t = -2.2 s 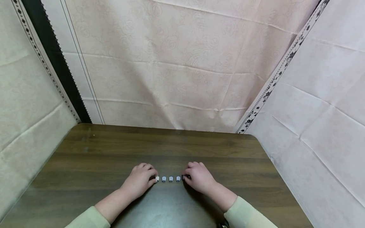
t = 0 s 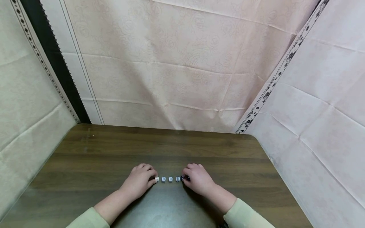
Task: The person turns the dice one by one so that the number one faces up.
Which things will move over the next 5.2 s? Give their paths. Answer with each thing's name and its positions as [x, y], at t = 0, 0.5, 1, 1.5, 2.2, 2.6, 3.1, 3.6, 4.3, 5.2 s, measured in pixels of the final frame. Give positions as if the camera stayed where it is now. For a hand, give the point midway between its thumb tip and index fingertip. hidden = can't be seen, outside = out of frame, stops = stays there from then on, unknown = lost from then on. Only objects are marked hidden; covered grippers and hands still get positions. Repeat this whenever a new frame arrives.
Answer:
left hand: [156, 180] [156, 180] [156, 180] [156, 181] [156, 180] [156, 181] [156, 180] [157, 177] [160, 178] [166, 180]
right hand: [182, 179] [182, 179] [181, 177] [181, 177] [181, 177] [182, 178] [181, 177] [181, 177] [193, 177] [200, 178]

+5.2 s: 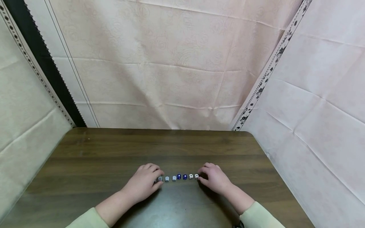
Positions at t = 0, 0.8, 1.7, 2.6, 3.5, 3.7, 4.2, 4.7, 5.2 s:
left hand: [162, 179] [161, 182] [162, 182] [165, 180] [174, 178] [174, 178] [173, 179] stops

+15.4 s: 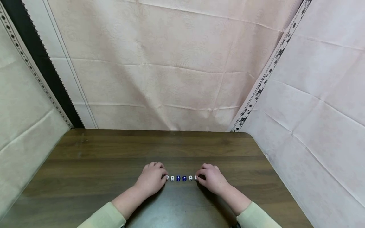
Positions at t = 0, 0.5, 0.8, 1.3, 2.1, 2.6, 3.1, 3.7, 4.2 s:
left hand: [167, 177] [166, 179] [166, 179] [164, 179] [158, 181] stops

